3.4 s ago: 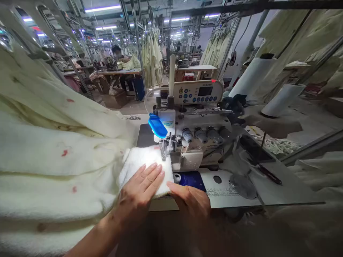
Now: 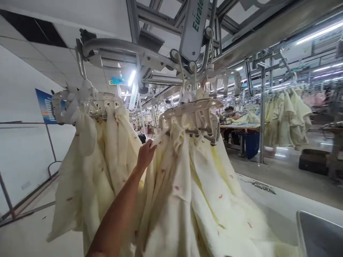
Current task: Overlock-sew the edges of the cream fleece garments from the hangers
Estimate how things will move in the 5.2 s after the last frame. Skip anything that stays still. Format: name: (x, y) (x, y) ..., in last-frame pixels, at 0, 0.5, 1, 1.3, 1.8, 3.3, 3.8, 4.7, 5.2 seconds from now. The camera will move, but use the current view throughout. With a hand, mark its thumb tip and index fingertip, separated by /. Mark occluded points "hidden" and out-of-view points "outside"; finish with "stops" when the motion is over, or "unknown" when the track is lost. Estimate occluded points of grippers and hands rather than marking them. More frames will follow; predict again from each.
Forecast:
cream fleece garment: (180, 196) (170, 203) (171, 212) (149, 205) (152, 205) hidden (82, 191) (182, 209) (202, 214)
plastic clip hanger: (190, 111) (184, 115) (186, 111) stops
left hand: (154, 145)/(152, 145) (137, 141)/(143, 143) (162, 155)/(163, 156) (134, 150)/(141, 156) (137, 153)/(137, 155) unknown

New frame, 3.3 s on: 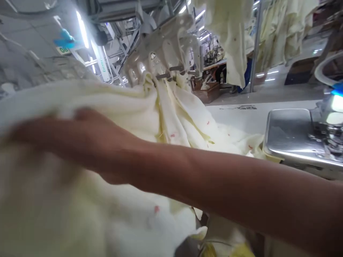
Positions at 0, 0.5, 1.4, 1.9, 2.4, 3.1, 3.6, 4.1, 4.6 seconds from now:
cream fleece garment: hidden (97, 156) (188, 140) (212, 135) (222, 138) (245, 133) (252, 137) (260, 136) (257, 137)

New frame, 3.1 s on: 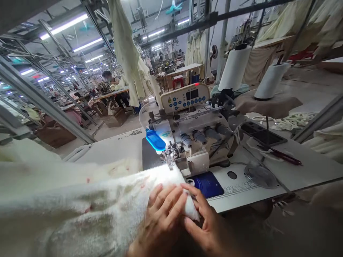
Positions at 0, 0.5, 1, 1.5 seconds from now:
cream fleece garment: (91, 211) (91, 232) (83, 243) (87, 231)
left hand: (180, 205)/(182, 191) (176, 216)/(184, 210) (180, 224)/(186, 222) (168, 208)/(177, 192)
right hand: (184, 206)/(183, 183) (183, 218)/(188, 226) (197, 226)/(190, 225) (197, 209)/(188, 213)

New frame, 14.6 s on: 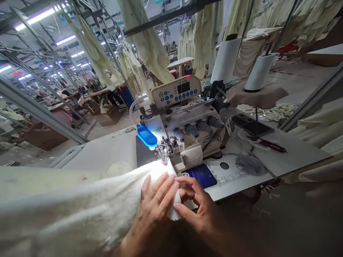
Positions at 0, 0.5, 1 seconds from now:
cream fleece garment: (86, 211) (83, 219) (85, 222)
left hand: (169, 195)/(171, 178) (173, 214)/(180, 207) (174, 224)/(181, 218)
right hand: (177, 194)/(176, 177) (182, 213)/(191, 224) (194, 222)/(183, 209)

